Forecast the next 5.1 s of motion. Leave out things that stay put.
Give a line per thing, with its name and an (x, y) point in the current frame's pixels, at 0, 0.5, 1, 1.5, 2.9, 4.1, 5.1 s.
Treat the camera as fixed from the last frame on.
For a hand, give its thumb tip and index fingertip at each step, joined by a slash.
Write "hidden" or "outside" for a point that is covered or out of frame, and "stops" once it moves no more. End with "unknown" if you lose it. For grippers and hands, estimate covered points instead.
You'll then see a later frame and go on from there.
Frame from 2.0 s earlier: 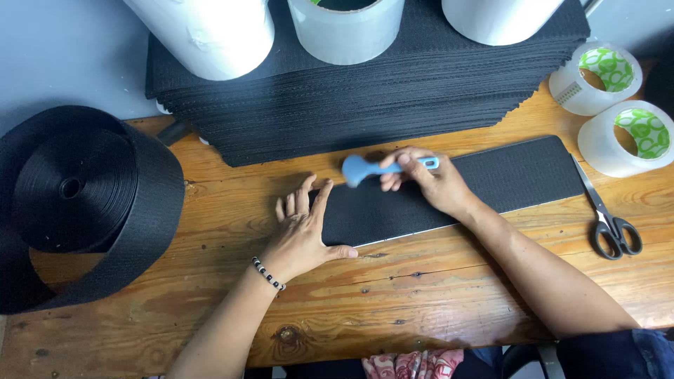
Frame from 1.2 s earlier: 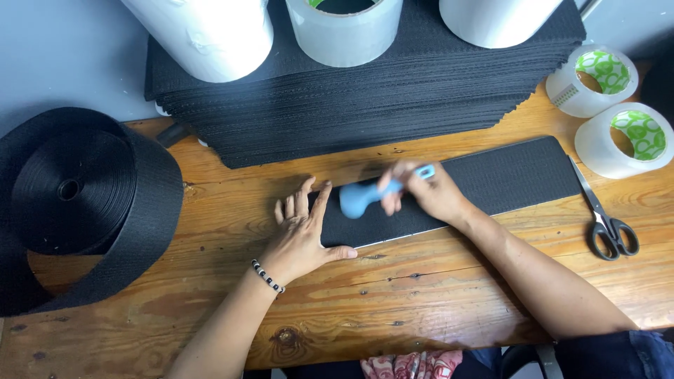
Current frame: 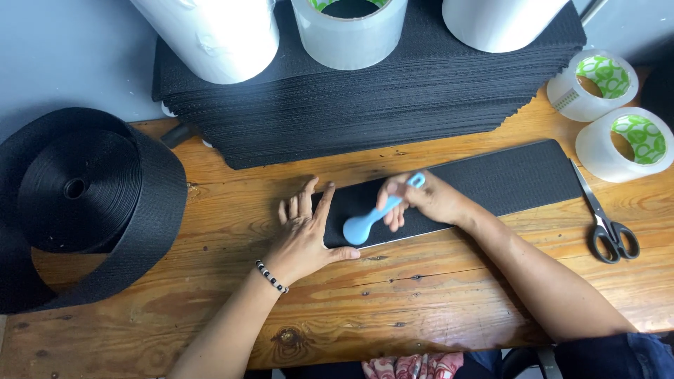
light blue brush: (381, 211) (390, 160) (387, 182) (369, 192) (350, 194) (388, 183) (467, 140)
black fabric strip: (448, 189) (448, 189) (428, 205) (432, 189) (422, 193) (400, 217) (404, 222)
white printed card: hidden hidden (438, 226) (425, 229) (462, 219) (454, 160) (409, 186)
left hand: (360, 255)/(331, 182) (361, 254)/(331, 183) (340, 252)/(317, 184) (338, 250)/(320, 184) (319, 256)/(304, 188) (301, 224)/(286, 194) (316, 235)/(316, 215)
right hand: (389, 188)/(384, 208) (402, 155)/(387, 165) (398, 162)/(383, 179) (382, 180)/(372, 194) (364, 191)/(347, 191) (400, 165)/(382, 180) (490, 121)/(473, 134)

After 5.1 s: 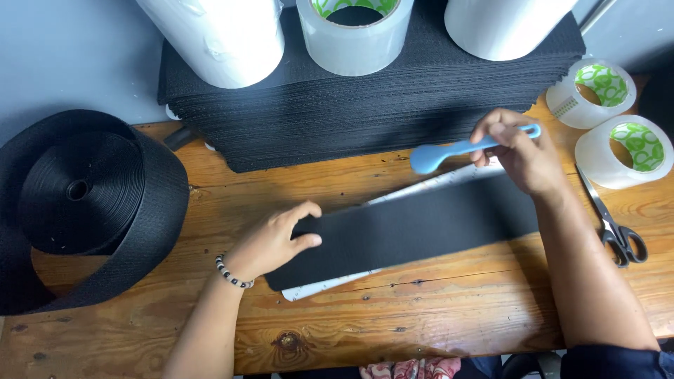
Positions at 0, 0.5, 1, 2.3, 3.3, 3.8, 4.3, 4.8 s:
light blue brush: (469, 146) (421, 155) (409, 294) (457, 164) (468, 181) (511, 164) (395, 264) (459, 181)
black fabric strip: (411, 227) (413, 316) (433, 351) (371, 209) (383, 308) (356, 197) (347, 182) (347, 207)
white printed card: (411, 192) (409, 347) (493, 299) (399, 244) (354, 345) (367, 236) (369, 218) (350, 181)
left hand: (318, 240)/(318, 219) (318, 315)/(340, 296) (320, 333)/(339, 334) (294, 222)/(304, 190) (303, 250)/(304, 242) (277, 194)/(274, 186) (275, 189)/(270, 187) (282, 196)/(286, 185)
right hand: (492, 128)/(475, 141) (438, 154)/(424, 147) (418, 270)/(411, 287) (463, 182)/(473, 175) (494, 182)/(479, 180) (523, 170)/(522, 168) (409, 276)/(394, 263) (462, 210)/(465, 189)

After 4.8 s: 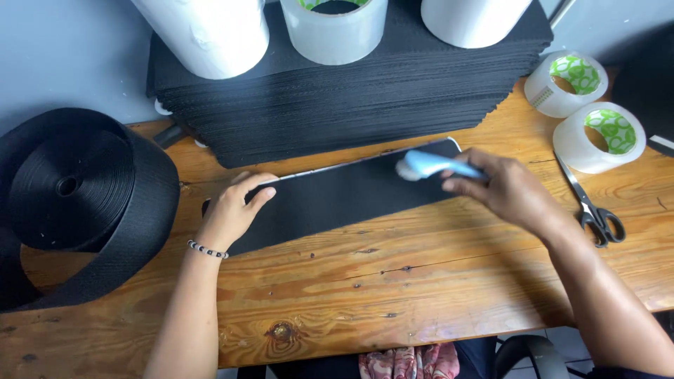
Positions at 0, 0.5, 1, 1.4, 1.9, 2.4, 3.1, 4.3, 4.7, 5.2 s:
light blue brush: (442, 165) (442, 168) (453, 167) (445, 198) (459, 161) (456, 163) (439, 150) (436, 153) (456, 143) (480, 149)
black fabric strip: (337, 197) (361, 206) (360, 199) (351, 199) (352, 195) (338, 195) (305, 207) stops
white printed card: (337, 166) (367, 232) (353, 163) (353, 163) (353, 163) (378, 157) (239, 249) (429, 220) stops
left hand: (273, 186)/(276, 177) (293, 191)/(294, 181) (285, 189)/(276, 181) (294, 231)/(279, 225) (292, 223)/(300, 192) (362, 236)/(363, 185) (368, 228)/(360, 178) (404, 226)/(404, 178) (405, 223)/(407, 180) (400, 224)/(399, 181)
right hand: (447, 193)/(449, 174) (436, 202)/(447, 170) (460, 177)/(465, 163) (456, 203)/(461, 190) (466, 176)/(471, 156) (459, 194)/(470, 174) (434, 185)/(453, 172) (430, 188)/(448, 170) (473, 154)/(465, 153) (504, 160)/(491, 157)

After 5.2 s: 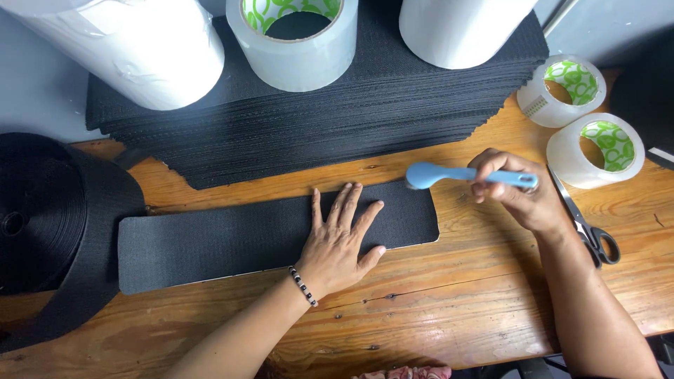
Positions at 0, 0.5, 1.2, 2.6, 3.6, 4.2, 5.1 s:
light blue brush: (467, 174) (447, 170) (451, 193) (430, 212) (451, 171) (447, 189) (437, 211)
black fabric strip: (278, 236) (278, 236) (278, 236) (278, 236) (298, 230) (308, 224) (316, 220)
white printed card: (412, 245) (412, 245) (412, 245) (412, 245) (278, 200) (291, 192) (316, 184)
right hand: (493, 188)/(479, 181) (465, 165)/(454, 166) (472, 179)/(459, 180) (444, 197)/(435, 199) (469, 162)/(458, 165) (459, 188)/(453, 187) (447, 206)/(439, 204)

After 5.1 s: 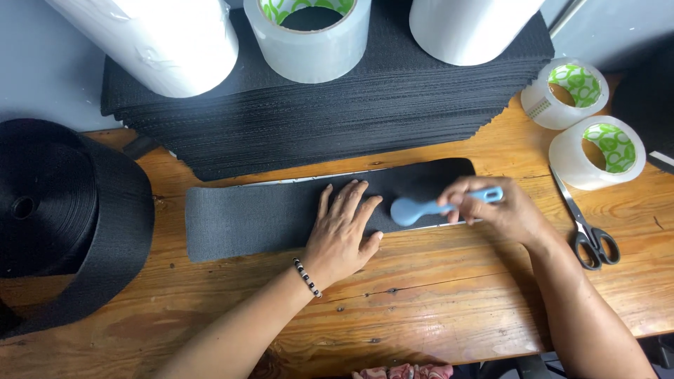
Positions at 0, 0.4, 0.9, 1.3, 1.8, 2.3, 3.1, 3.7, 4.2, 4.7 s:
light blue brush: (440, 206) (428, 193) (429, 173) (432, 173) (424, 203) (404, 171) (386, 186) (362, 219) (359, 217) (359, 226)
black fabric strip: (321, 213) (337, 210) (353, 210) (353, 209) (357, 211) (366, 204) (388, 209) (423, 197) (431, 209) (437, 226)
white printed card: (321, 178) (321, 181) (322, 183) (322, 183) (322, 183) (381, 241) (385, 250) (386, 261) (384, 219) (384, 219)
left hand: (377, 236)/(379, 199) (375, 231)/(376, 200) (386, 235)/(374, 179) (288, 255)/(272, 196) (283, 255)/(273, 198) (285, 254)/(280, 202) (299, 255)/(293, 198) (330, 257)/(311, 192) (306, 262)/(290, 185) (300, 255)/(283, 182)
right hand: (451, 201)/(442, 200) (444, 186)/(433, 189) (446, 166)/(435, 167) (450, 167)/(438, 169) (437, 192)/(430, 197) (414, 164)/(406, 169) (397, 176)/(387, 179) (373, 207)/(367, 209) (370, 208)/(361, 212) (368, 212)/(361, 221)

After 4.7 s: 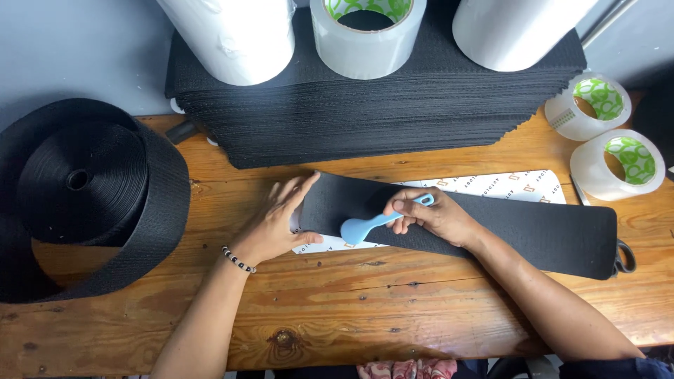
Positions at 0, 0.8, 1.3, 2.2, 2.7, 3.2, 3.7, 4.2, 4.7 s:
light blue brush: (383, 219) (369, 170) (414, 175) (452, 154) (458, 154) stops
black fabric strip: (459, 223) (459, 212) (382, 227) (350, 249) (317, 183) (393, 209) (354, 257) (348, 256) (350, 261)
left hand: (328, 242)/(315, 172) (321, 224)/(311, 174) (245, 232)/(249, 192) (307, 247)/(300, 236) (285, 198)/(269, 190) (294, 208)/(307, 220) (393, 282)/(392, 241) (378, 239)/(375, 246) (378, 249)/(379, 244)
right hand: (394, 206)/(386, 214) (379, 167)/(370, 168) (426, 170)/(418, 165) (473, 169)/(478, 150) (448, 247)/(435, 148) (525, 148)/(523, 165) (409, 226)/(424, 234) (417, 221)/(443, 239) (417, 230)/(443, 247)

